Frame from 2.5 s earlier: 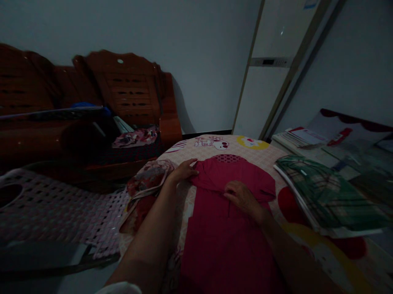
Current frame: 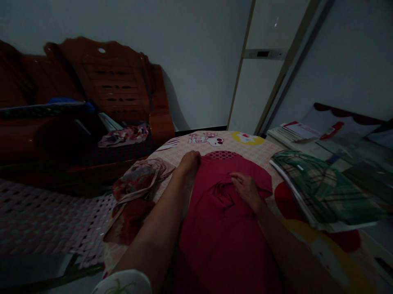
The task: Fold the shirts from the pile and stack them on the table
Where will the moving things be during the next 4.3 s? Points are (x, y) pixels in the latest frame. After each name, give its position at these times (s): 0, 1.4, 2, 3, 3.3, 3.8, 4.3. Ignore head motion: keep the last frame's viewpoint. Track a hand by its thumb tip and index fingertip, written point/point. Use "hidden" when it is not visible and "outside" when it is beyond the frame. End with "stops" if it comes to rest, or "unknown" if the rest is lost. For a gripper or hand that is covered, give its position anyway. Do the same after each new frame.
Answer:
left hand: (195, 159)/(200, 159) (212, 159)/(216, 158) (224, 169)/(224, 169) (225, 168)/(226, 167) (228, 170)/(229, 168) (223, 170)/(225, 169) (224, 166)/(227, 167)
right hand: (232, 179)/(228, 176) (233, 180)/(228, 173) (230, 182)/(229, 185) (226, 215)/(232, 217) (227, 218)/(234, 220) (225, 203)/(228, 201) (256, 175)/(257, 176)

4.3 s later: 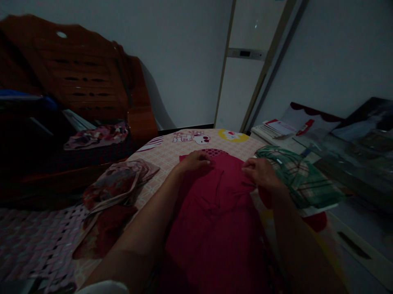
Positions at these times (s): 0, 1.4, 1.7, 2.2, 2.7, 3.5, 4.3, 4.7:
left hand: (210, 164)/(213, 165) (234, 198)/(223, 194) (224, 198)/(216, 200) (209, 165)/(209, 164) (205, 164)/(207, 163) (204, 168)/(206, 165) (205, 165)/(207, 162) (205, 165)/(206, 162)
right hand: (241, 171)/(241, 172) (248, 157)/(248, 157) (231, 164)/(226, 160) (248, 161)/(246, 160) (245, 164)/(242, 162) (239, 160)/(234, 158) (237, 156)/(234, 155) (230, 161)/(227, 159)

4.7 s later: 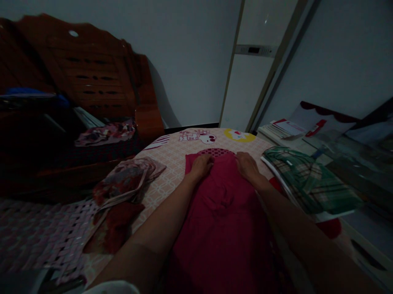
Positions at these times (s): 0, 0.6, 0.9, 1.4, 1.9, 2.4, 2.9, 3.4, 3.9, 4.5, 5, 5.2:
left hand: (211, 165)/(213, 161) (213, 165)/(213, 164) (216, 176)/(212, 178) (227, 200)/(222, 201) (226, 199)/(224, 201) (219, 199)/(220, 196) (222, 195)/(219, 202) (227, 196)/(223, 202) (228, 194)/(224, 196) (223, 200)/(222, 193) (219, 202)/(219, 197) (216, 200)/(216, 193)
right hand: (237, 161)/(234, 159) (227, 183)/(228, 173) (228, 184)/(230, 172) (228, 183)/(230, 171) (228, 183)/(230, 171) (228, 184)/(229, 172) (228, 184)/(229, 172) (228, 184)/(229, 172) (228, 184)/(229, 173) (226, 187)/(228, 173) unknown

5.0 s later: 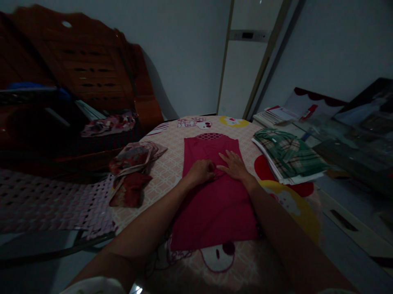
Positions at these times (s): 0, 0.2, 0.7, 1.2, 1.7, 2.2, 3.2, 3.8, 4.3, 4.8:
magenta short-sleeved shirt: (214, 187) (214, 188) (214, 187) (215, 188) (215, 189) (215, 189) (215, 172) (215, 168) stops
left hand: (213, 174)/(213, 171) (211, 173)/(210, 168) (204, 168)/(204, 166) (201, 190)/(204, 185) (202, 192)/(204, 188) (206, 191)/(205, 189) (202, 152)/(202, 152) (201, 140)/(202, 139) (214, 164)/(213, 150) (209, 163)/(208, 150)

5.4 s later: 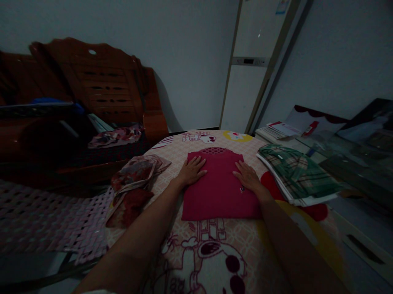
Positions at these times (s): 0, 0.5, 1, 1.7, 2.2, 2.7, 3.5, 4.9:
magenta short-sleeved shirt: (220, 183) (220, 184) (220, 184) (219, 183) (220, 182) (226, 200) (224, 201) (226, 205)
left hand: (206, 171)/(206, 160) (220, 187)/(222, 172) (193, 159)/(186, 157) (195, 158)/(193, 156) (196, 159)/(196, 152) (193, 189)/(200, 186) (216, 184)/(220, 171) (217, 189)/(220, 174)
right hand: (234, 173)/(235, 164) (234, 173)/(235, 164) (238, 166)/(241, 160) (237, 159)/(239, 158) (245, 160)/(246, 156) (252, 188)/(247, 186) (234, 179)/(227, 171) (227, 185)/(223, 173)

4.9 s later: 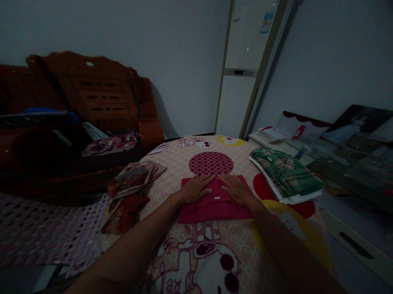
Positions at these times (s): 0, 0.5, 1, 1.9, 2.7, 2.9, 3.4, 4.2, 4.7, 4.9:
magenta short-sleeved shirt: (216, 199) (216, 199) (216, 199) (216, 199) (216, 199) (216, 199) (216, 199) (222, 208) (224, 207) (233, 200)

